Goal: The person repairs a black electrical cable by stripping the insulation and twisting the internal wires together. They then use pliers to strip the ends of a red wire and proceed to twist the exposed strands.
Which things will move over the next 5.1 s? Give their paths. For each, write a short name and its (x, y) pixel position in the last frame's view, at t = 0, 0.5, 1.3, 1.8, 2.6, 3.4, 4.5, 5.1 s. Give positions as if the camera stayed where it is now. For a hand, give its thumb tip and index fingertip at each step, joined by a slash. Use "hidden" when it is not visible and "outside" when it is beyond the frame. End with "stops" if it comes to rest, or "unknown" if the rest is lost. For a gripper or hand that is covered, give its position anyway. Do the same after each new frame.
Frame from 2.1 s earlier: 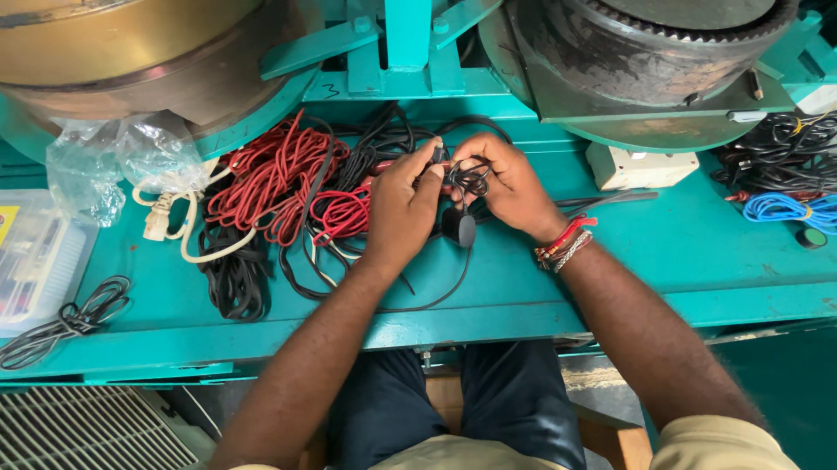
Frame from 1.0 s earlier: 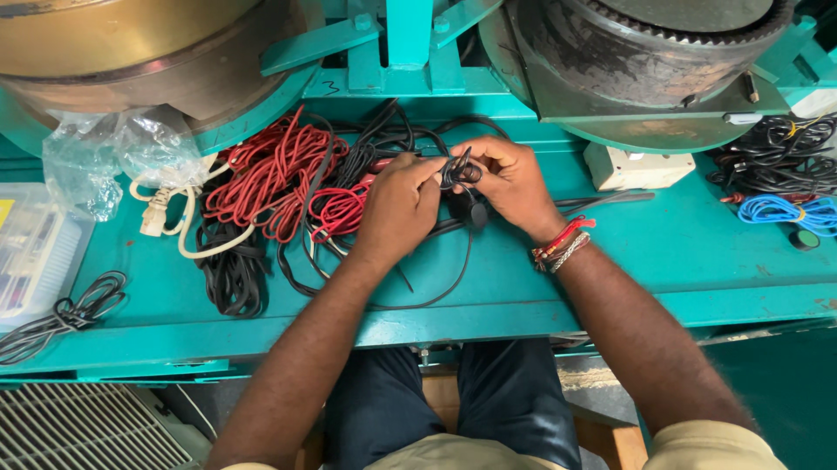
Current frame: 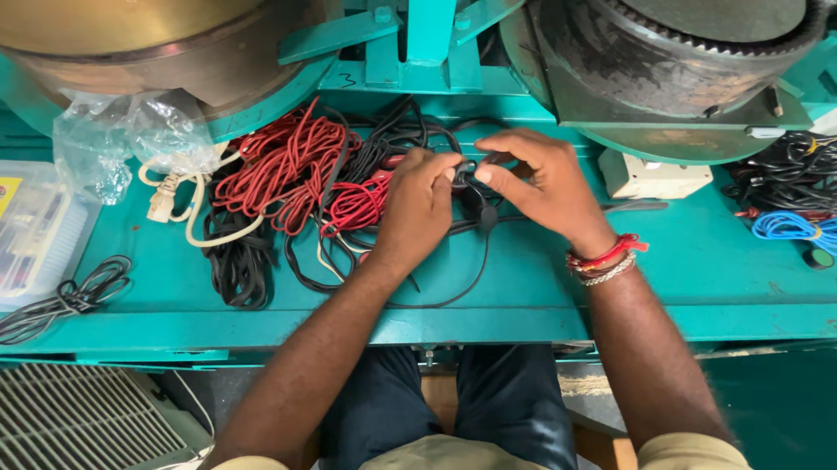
left hand: (447, 177)/(459, 159) (448, 168)/(452, 155) (454, 172)/(459, 157) (453, 168)/(462, 163) (454, 172)/(464, 169) (452, 171)/(464, 170) (467, 188)/(467, 166) (463, 179)/(463, 161)
right hand: (485, 169)/(483, 148) (481, 163)/(469, 156) (477, 159)/(468, 153) (482, 171)/(471, 169) (486, 175)/(468, 171) (480, 181)/(471, 178) (475, 178)/(485, 168) (489, 166)/(500, 162)

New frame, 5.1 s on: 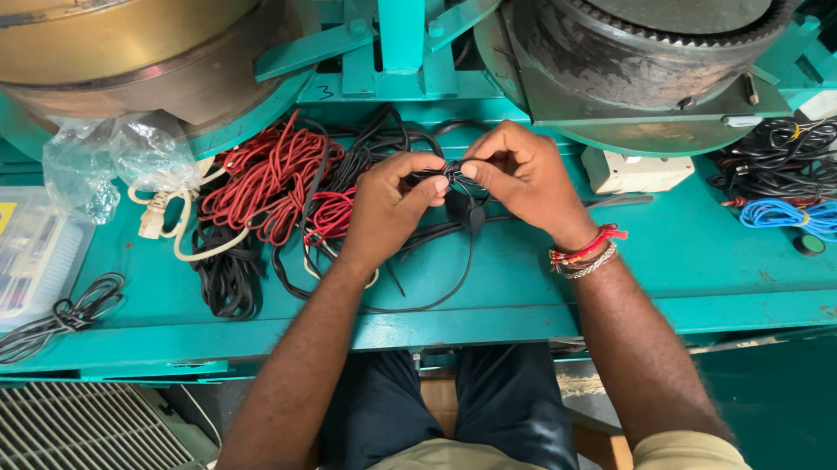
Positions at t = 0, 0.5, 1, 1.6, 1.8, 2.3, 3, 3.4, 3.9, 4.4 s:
black power adapter with bundled cord: (460, 192) (456, 204) (460, 209) (466, 200) (466, 193) (460, 195) (436, 193) (441, 181) (454, 219) (436, 189)
left hand: (443, 183)/(443, 166) (450, 189)/(460, 157) (445, 188)/(439, 182) (435, 178)/(445, 172) (428, 183)/(442, 164) (433, 179)/(442, 162) (417, 163)/(421, 155) (410, 155)/(413, 146) (422, 174)/(430, 168) (408, 160)/(410, 145)
right hand: (467, 170)/(478, 165) (463, 179)/(465, 166) (478, 160)/(477, 157) (488, 153)/(485, 145) (488, 152)/(477, 139) (491, 151)/(478, 134) (479, 204)/(464, 201) (499, 154)/(486, 129) (481, 141)/(477, 162) (556, 108)/(520, 102)

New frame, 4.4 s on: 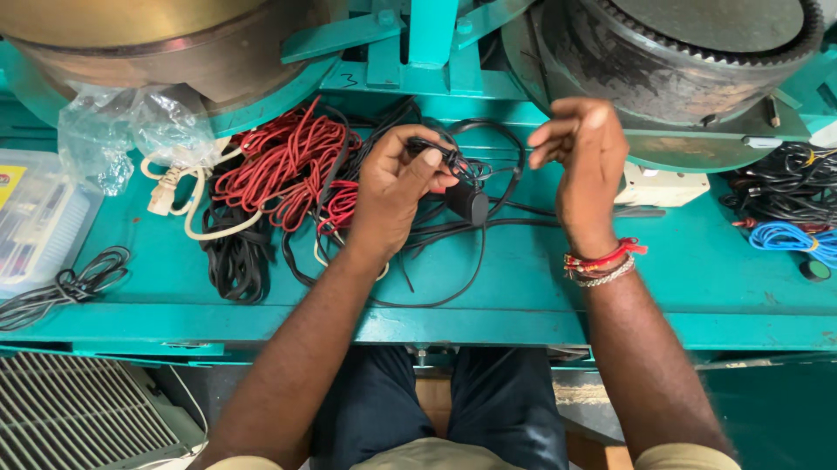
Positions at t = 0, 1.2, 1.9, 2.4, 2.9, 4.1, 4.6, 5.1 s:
black power adapter with bundled cord: (460, 184) (532, 181) (728, 136) outside outside (801, 199) stops
left hand: (435, 153)/(437, 137) (499, 161)/(501, 131) (624, 174)/(639, 129) (805, 250)/outside (798, 251)/(810, 229) (791, 223)/(804, 171) (570, 196)/(602, 176) (317, 97)/(329, 79)
right hand: (593, 111)/(553, 103) (578, 133)/(507, 149) (753, 145)/(751, 107) outside outside outside outside (673, 172)/(616, 162)

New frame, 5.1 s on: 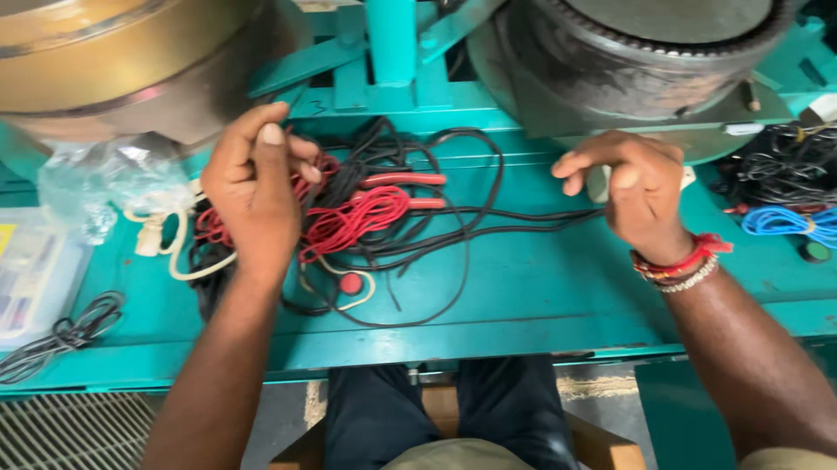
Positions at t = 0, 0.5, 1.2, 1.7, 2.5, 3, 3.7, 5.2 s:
bright red wire bundle: (356, 219) (356, 219) (356, 219) (349, 207) (385, 83) (406, 47) (337, 52) (373, 80)
left hand: (271, 129)/(282, 110) (236, 137)/(236, 116) (259, 136)/(263, 115) (312, 160)/(313, 137) (364, 62)/(377, 39) (355, 70)/(357, 22) (353, 66)/(353, 47) (390, 90)/(378, 47)
right hand: (618, 175)/(571, 166) (386, 170)/(372, 162) (349, 182)/(336, 156) (389, 211)/(369, 179) (428, 63)/(435, 74) (425, 62)/(428, 43) (420, 104)/(416, 94) (432, 82)/(421, 54)

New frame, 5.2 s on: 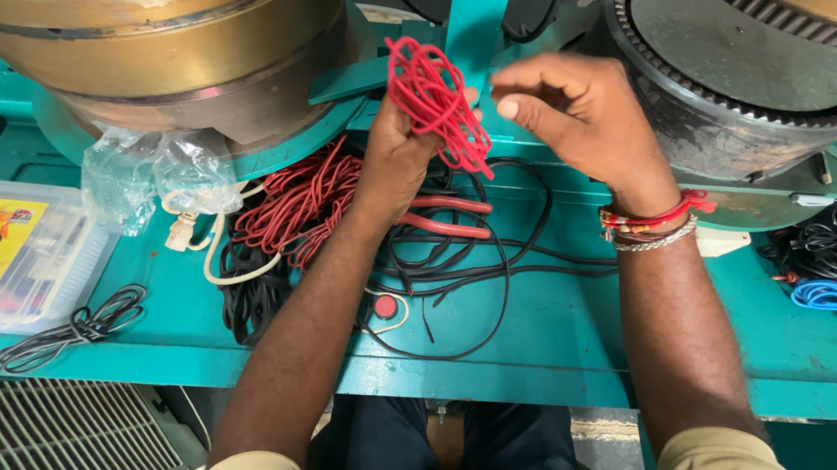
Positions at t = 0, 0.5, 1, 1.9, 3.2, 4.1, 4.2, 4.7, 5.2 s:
bright red wire bundle: (438, 104) (456, 124) (480, 103) (487, 114) (430, 83) (443, 81) (443, 79) (384, 63) (454, 142)
left hand: (450, 114)/(441, 68) (465, 136)/(459, 70) (451, 122)/(461, 68) (481, 155)/(466, 83) (413, 97)/(410, 62) (412, 100)/(418, 68) (409, 97)/(413, 66) (338, 61)/(329, 24) (429, 95)/(382, 23)
right hand: (499, 114)/(492, 85) (480, 150)/(464, 73) (499, 92)/(493, 56) (504, 67)/(515, 70) (459, 117)/(473, 91) (524, 73)/(523, 83) (534, 64)/(532, 80) (624, 20)/(604, 47) (568, 78)/(544, 75)

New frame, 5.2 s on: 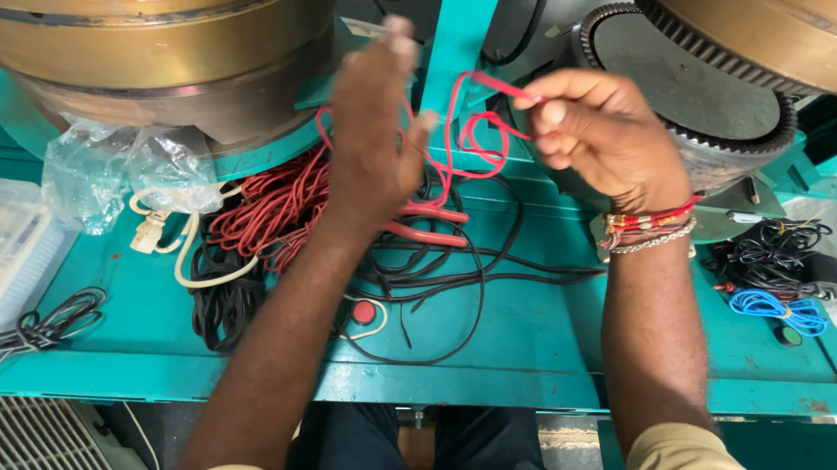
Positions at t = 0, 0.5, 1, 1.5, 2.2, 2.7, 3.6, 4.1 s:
bright red wire bundle: (447, 157) (428, 213) (417, 207) (408, 206) (389, 202) (394, 205) (373, 192) (381, 184)
red-handled pliers: (421, 223) (421, 223) (421, 223) (421, 223) (421, 223) (421, 223) (421, 223) (407, 210)
left hand: (428, 112)/(394, 43) (440, 108)/(440, 93) (387, 79)/(388, 76) (380, 76)/(384, 78) (360, 76)/(361, 76) (362, 73)/(365, 65) (310, 70)/(313, 39) (347, 71)/(351, 51)
right hand: (553, 105)/(531, 102) (477, 175)/(459, 106) (507, 182)/(476, 126) (578, 112)/(563, 86) outside/(831, 44) unknown

